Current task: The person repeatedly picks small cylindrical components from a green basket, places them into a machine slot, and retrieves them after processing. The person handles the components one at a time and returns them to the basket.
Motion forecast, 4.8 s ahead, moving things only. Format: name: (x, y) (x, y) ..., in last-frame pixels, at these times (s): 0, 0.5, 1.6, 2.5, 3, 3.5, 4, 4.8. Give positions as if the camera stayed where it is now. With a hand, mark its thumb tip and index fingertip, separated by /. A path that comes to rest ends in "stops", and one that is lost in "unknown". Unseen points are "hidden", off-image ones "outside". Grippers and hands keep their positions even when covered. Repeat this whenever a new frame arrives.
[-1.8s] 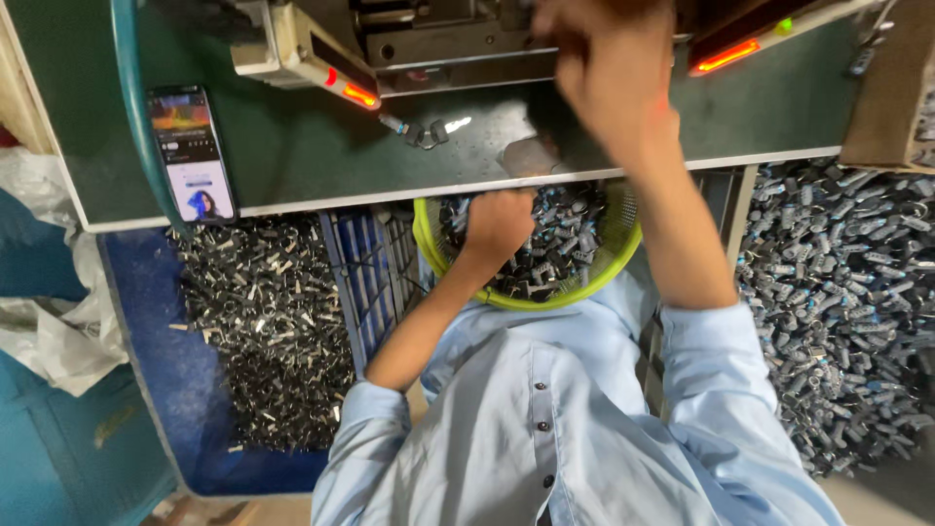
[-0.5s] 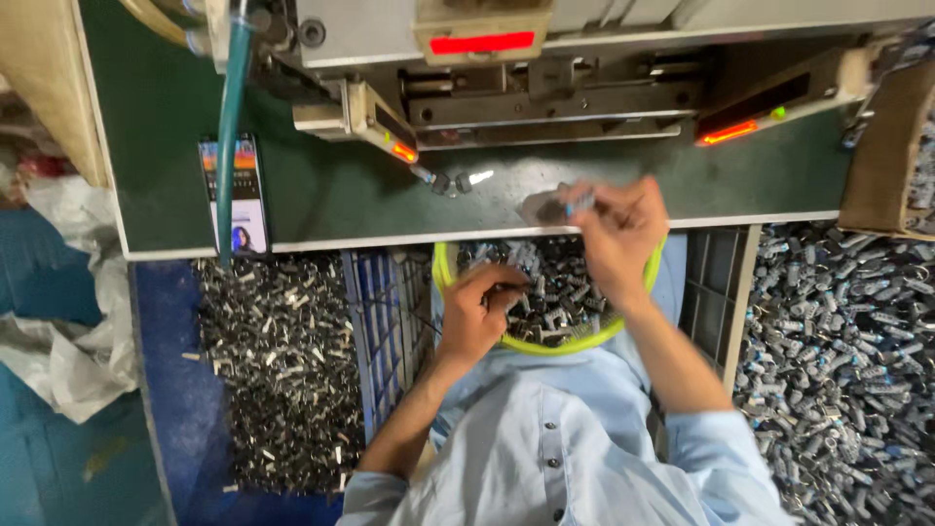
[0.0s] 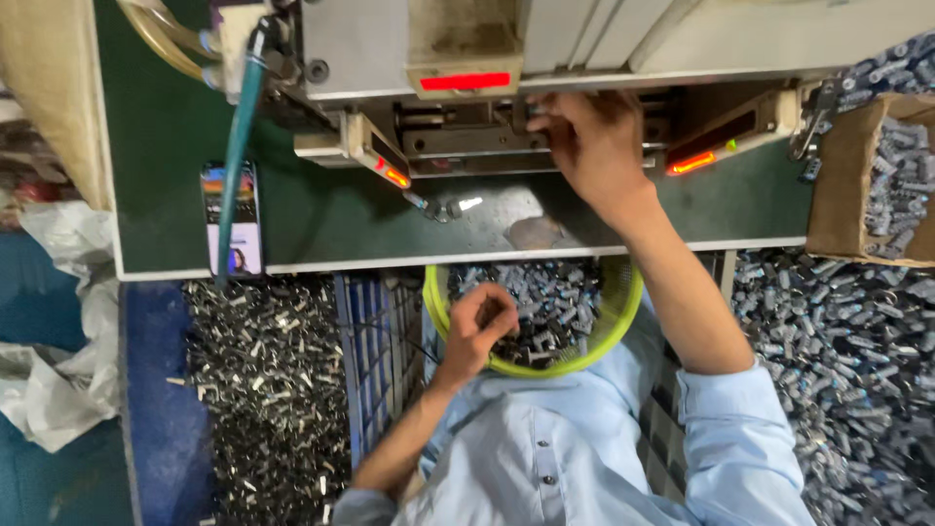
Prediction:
small grey lock cylinder with blue end: hidden (511, 298) (544, 109) (539, 111) (539, 111) hidden hidden hidden
small grey lock cylinder with blue end: hidden hidden hidden (509, 301) (521, 309) (567, 184) (535, 114) (535, 114)
left hand: (516, 313)/(512, 313) (506, 310)/(500, 301) (523, 343)/(521, 322) (519, 311)/(506, 292) (503, 315)/(503, 311) (489, 311)/(495, 298) (466, 297)/(478, 303) (510, 315)/(504, 307)
right hand: (556, 121)/(542, 114) (516, 297)/(516, 277) (570, 132)/(565, 122) (527, 325)/(516, 303) (520, 307)/(524, 296) (570, 191)/(588, 179) (555, 221)/(545, 199) (536, 293)/(553, 282)

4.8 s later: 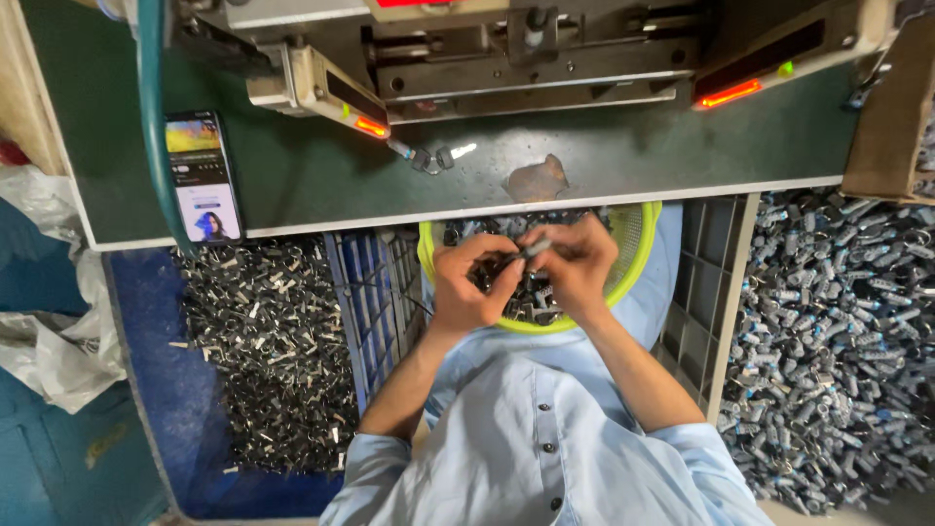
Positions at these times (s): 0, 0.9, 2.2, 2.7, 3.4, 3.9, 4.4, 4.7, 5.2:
small grey lock cylinder with blue end: hidden hidden hidden (552, 267) (565, 248) (536, 25) (535, 35) (535, 35) hidden
small grey lock cylinder with blue end: hidden hidden hidden hidden hidden hidden (507, 250) (516, 264) (552, 238)
left hand: (512, 270)/(505, 260) (557, 236)/(554, 230) (555, 285)/(558, 244) (543, 269)/(543, 256) (498, 289)/(512, 277) (492, 275)/(506, 288) (485, 262)/(491, 270) (515, 269)/(508, 257) (470, 302)/(475, 295)

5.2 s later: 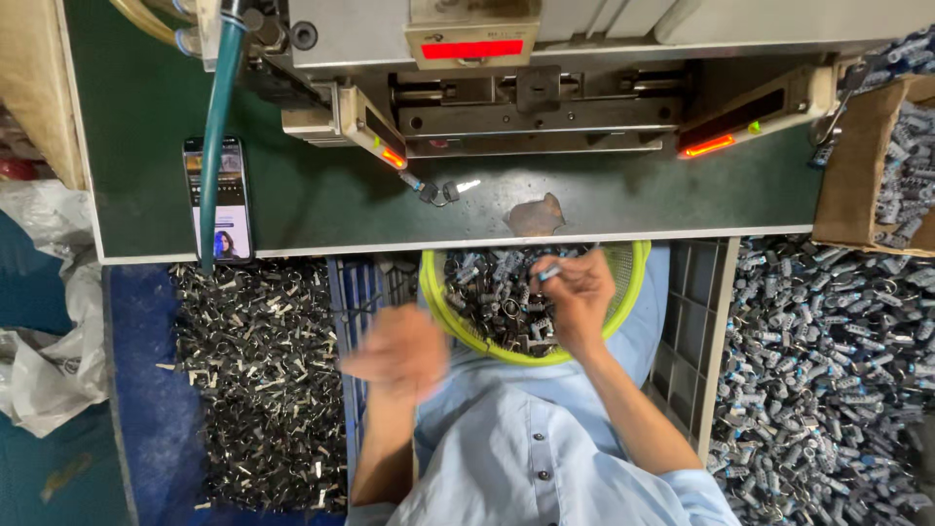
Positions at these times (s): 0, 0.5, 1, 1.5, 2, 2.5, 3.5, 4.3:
small grey lock cylinder with blue end: (548, 273) (539, 80) (533, 87) (533, 87) hidden hidden hidden hidden
small grey lock cylinder with blue end: hidden hidden hidden hidden (549, 294) (531, 295) (563, 201) (540, 82)
left hand: (468, 330)/(473, 325) (472, 317)/(480, 317) (504, 296)/(494, 287) (538, 312)/(530, 299) (539, 306)/(549, 277) (524, 302)/(527, 280) (482, 296)/(492, 303) (510, 289)/(512, 303)
right hand: (542, 272)/(565, 264) (561, 86)/(547, 75) (532, 312)/(515, 300) (562, 253)/(565, 241) (553, 306)/(565, 296) (537, 296)/(540, 281) (561, 203)/(590, 194) (571, 177)/(559, 169)

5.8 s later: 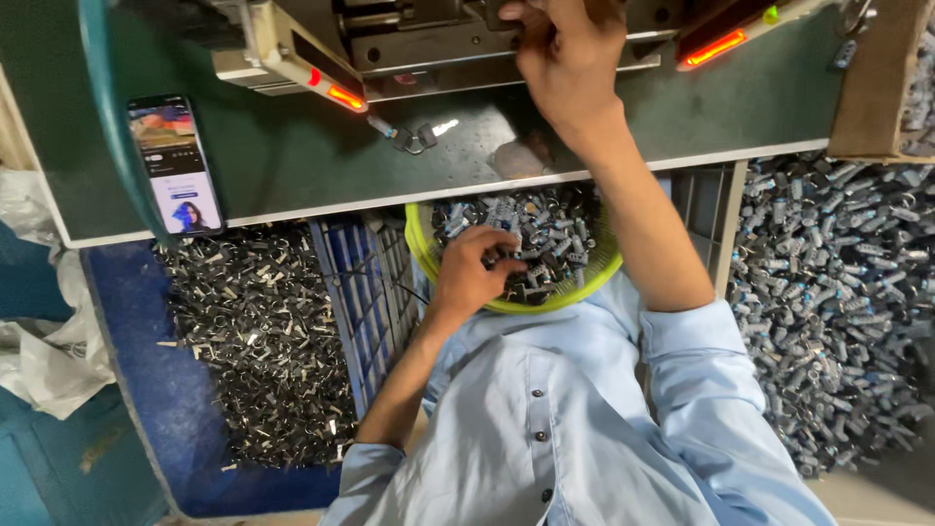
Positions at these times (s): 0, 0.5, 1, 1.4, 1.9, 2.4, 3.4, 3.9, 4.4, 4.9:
small grey lock cylinder with blue end: hidden (487, 3) (498, 1) outside hidden hidden hidden hidden hidden hidden
small grey lock cylinder with blue end: hidden hidden (530, 238) (517, 240) (529, 222) (543, 68) outside hidden hidden hidden
small grey lock cylinder with blue end: hidden hidden hidden hidden hidden hidden (496, 234) (541, 206) hidden hidden
left hand: (525, 268)/(516, 243) (541, 226)/(531, 218) (544, 258)/(545, 236) (506, 245)/(500, 229) (491, 259)/(510, 248) (464, 236)/(489, 251) (494, 242)/(489, 229) (410, 288)/(425, 281) (492, 263)/(484, 252) (476, 242)/(477, 239)
right hand: (539, 5)/outside (519, 34)/outside unknown

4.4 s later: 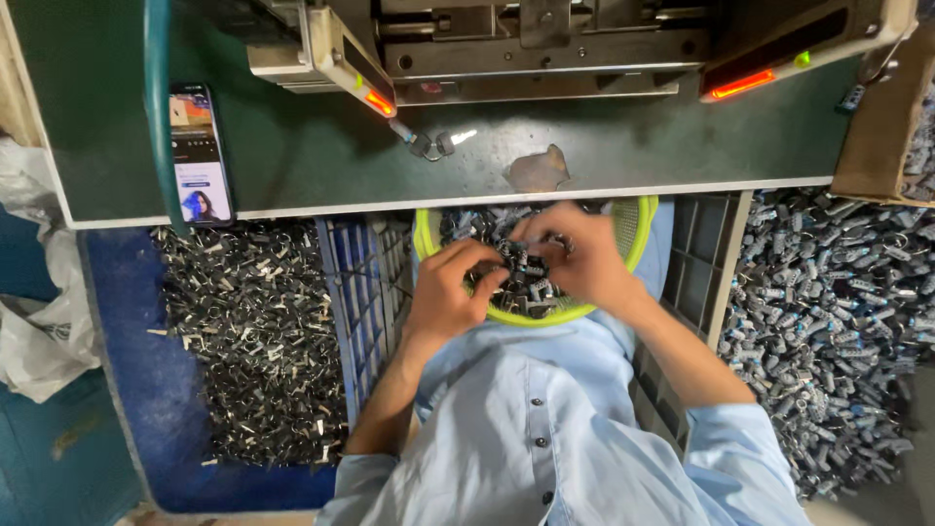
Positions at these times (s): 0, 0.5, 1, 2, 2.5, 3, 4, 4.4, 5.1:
small grey lock cylinder with blue end: hidden hidden (545, 254) (534, 262) (541, 263) (543, 276) (565, 178) (547, 14) (541, 22)
black-headed keys on a ring: hidden hidden (521, 262) (519, 268) (518, 272) (507, 286) (406, 231) (425, 275) hidden
left hand: (498, 274)/(491, 263) (481, 251)/(483, 248) (532, 269)/(529, 249) (517, 298)/(516, 289) (543, 284)/(531, 259) (548, 289)/(550, 259) (382, 209)/(426, 208) (411, 249)/(423, 267) (502, 252)/(489, 238)
right hand: (542, 247)/(541, 226) (533, 276)/(519, 256) (562, 253)/(559, 245) (542, 253)/(556, 244) (552, 259)/(548, 251) (554, 262)/(552, 260) (560, 182)/(584, 166) (570, 35)/outside (528, 257)/(517, 244)

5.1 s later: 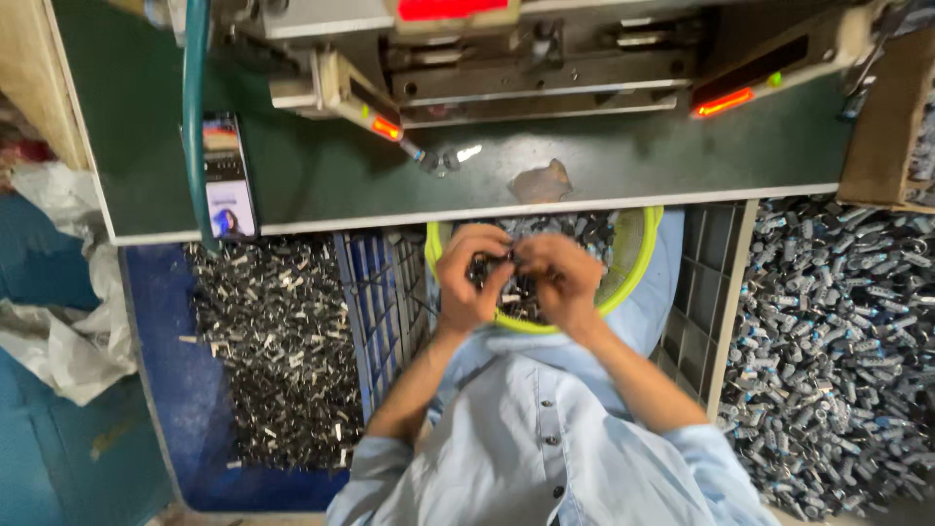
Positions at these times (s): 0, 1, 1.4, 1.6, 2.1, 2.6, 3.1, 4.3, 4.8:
small grey lock cylinder with blue end: (514, 254) (549, 34) (544, 31) (541, 29) (541, 29) hidden hidden hidden hidden
small grey lock cylinder with blue end: hidden hidden hidden hidden (515, 246) (530, 237) (554, 212) (540, 37) (540, 37)
left hand: (510, 263)/(497, 250) (528, 288)/(529, 256) (516, 282)/(524, 268) (505, 263)/(501, 258) (515, 256)/(504, 237) (502, 246)/(506, 241) (445, 298)/(435, 309) (514, 263)/(514, 249) (523, 264)/(517, 254)
right hand: (537, 267)/(525, 255) (570, 30)/(568, 18) (574, 91)/(550, 70) (528, 242)/(519, 237) (533, 253)/(531, 249) (533, 240)/(554, 226) (551, 216)/(566, 197) (542, 261)/(543, 240) (550, 252)/(561, 239)

